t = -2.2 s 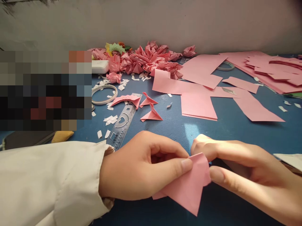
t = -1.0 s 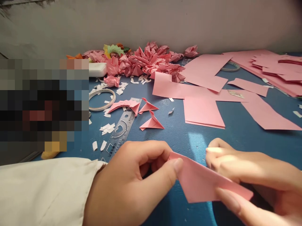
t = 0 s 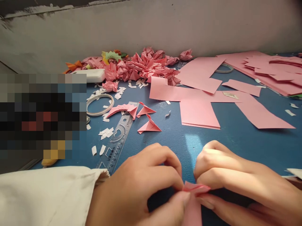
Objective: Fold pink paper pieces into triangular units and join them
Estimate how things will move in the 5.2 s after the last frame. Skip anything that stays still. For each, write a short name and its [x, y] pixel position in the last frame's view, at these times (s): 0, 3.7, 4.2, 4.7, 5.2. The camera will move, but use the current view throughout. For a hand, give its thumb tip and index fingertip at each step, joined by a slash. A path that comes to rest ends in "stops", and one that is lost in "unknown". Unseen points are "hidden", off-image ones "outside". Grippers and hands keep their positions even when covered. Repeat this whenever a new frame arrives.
pink paper folded into a triangular unit: [193, 201] [181, 172] stops
left hand: [177, 185]/[184, 204] [179, 194]/[179, 196] [157, 173]/[174, 150] [158, 168]/[175, 157] [157, 173]/[169, 189]

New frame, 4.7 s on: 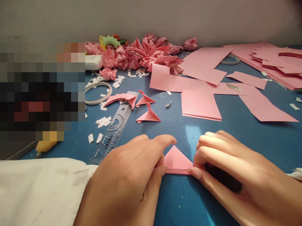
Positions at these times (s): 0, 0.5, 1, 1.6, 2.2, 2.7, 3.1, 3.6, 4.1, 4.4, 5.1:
pink paper folded into a triangular unit: [176, 161] [176, 162] [176, 164] [177, 154] [196, 155] [195, 152] [194, 169] [191, 167] [194, 155] [194, 156] [199, 159]
left hand: [155, 156]/[173, 146] [154, 159]/[165, 176] [150, 174]/[153, 193] [154, 167]/[161, 172] [196, 156]/[192, 205] [207, 159]/[197, 203] [212, 159]/[198, 200] [202, 172]/[178, 198] [188, 155]/[197, 178] [188, 154]/[204, 166] [188, 161]/[203, 164]
right hand: [195, 164]/[200, 180] [198, 166]/[189, 168] [218, 178]/[202, 190] [199, 155]/[197, 164] [189, 144]/[196, 157] [184, 135]/[195, 162] [205, 166]/[181, 164] [199, 164]/[198, 170] [196, 152]/[195, 161] [204, 152]/[203, 162] [198, 153]/[202, 162]

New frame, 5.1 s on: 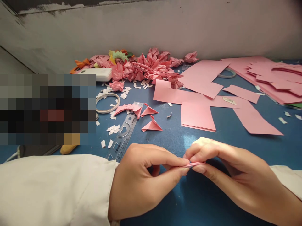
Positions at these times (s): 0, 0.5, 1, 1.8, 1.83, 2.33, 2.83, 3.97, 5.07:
pink paper folded into a triangular unit: [193, 164] [191, 169] [186, 172] [186, 172] [186, 171] [190, 174] [178, 152] [158, 116] [158, 116]
pink paper square: [197, 116] [197, 116] [197, 116] [197, 116] [197, 116] [197, 116] [197, 116] [181, 170] [178, 161]
left hand: [184, 165]/[195, 169] [181, 169]/[191, 176] [176, 172]/[185, 195] [172, 170]/[182, 182] [172, 169]/[182, 180] [174, 172]/[182, 183] [180, 159]/[173, 152] [170, 172]/[171, 169] [164, 153]/[170, 151]
right hand: [192, 160]/[194, 167] [199, 168]/[199, 178] [197, 170]/[189, 177] [197, 166]/[189, 177] [196, 166]/[188, 176] [204, 171]/[193, 177] [191, 168]/[216, 175] unknown

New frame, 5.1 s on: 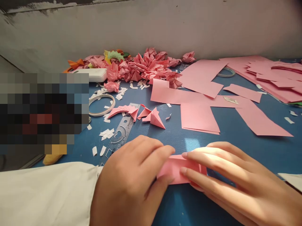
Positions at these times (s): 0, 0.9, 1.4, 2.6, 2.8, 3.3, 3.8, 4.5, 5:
pink paper square: [179, 169] [177, 164] [177, 163] [177, 164] [178, 164] [177, 165] [180, 166] [181, 168] [181, 172]
left hand: [164, 163]/[171, 160] [166, 180]/[174, 174] [167, 179]/[175, 178] [174, 187]/[171, 178] [166, 185]/[168, 183] [172, 187]/[161, 193] [171, 163]/[163, 151] [168, 176]/[177, 167] [175, 180]/[177, 184]
right hand: [204, 177]/[181, 169] [194, 174]/[184, 168] [196, 167]/[187, 166] [197, 178]/[186, 168] [201, 201]/[179, 174] [211, 196]/[212, 210] [214, 175]/[209, 181] [205, 162]/[197, 165] [208, 184]/[187, 174]

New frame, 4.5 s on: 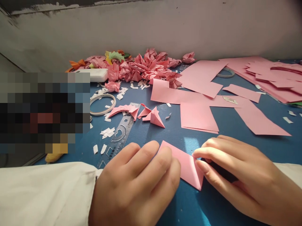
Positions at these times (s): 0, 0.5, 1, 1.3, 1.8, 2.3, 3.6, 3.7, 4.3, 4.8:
pink paper square: [180, 164] [179, 168] [178, 168] [187, 185] [180, 170] [177, 167] [178, 165] [178, 165] [177, 167] [184, 173]
left hand: [168, 171]/[176, 164] [174, 176]/[176, 181] [162, 170]/[174, 168] [188, 192]/[182, 169] [180, 170]/[173, 180] [179, 179]/[185, 181] [171, 188]/[174, 181] [171, 188]/[173, 182] [172, 182]/[165, 186] [175, 171]/[175, 162]
right hand: [204, 159]/[196, 162] [207, 181]/[186, 171] [207, 165]/[189, 164] unknown

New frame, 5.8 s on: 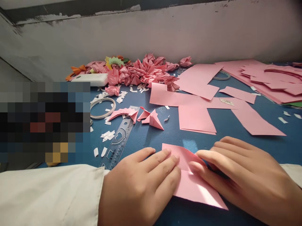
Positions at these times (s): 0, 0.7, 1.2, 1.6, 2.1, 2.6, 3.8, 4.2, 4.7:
pink paper square: [187, 176] [183, 180] [184, 180] [183, 179] [180, 177] [180, 176] [180, 177] [182, 178] [183, 178]
left hand: [178, 183]/[182, 171] [192, 199]/[181, 176] [183, 185]/[181, 173] [187, 186]/[182, 173] [161, 157]/[163, 167] [157, 156]/[144, 177] [158, 153]/[158, 164] [168, 169]/[172, 165] [170, 170]/[173, 163]
right hand: [198, 164]/[198, 169] [202, 175]/[191, 180] [195, 177]/[190, 180] [195, 174]/[183, 164] [203, 180]/[212, 200] [197, 172]/[184, 169] [207, 173]/[184, 170] [205, 169]/[183, 164] [213, 175]/[185, 168]

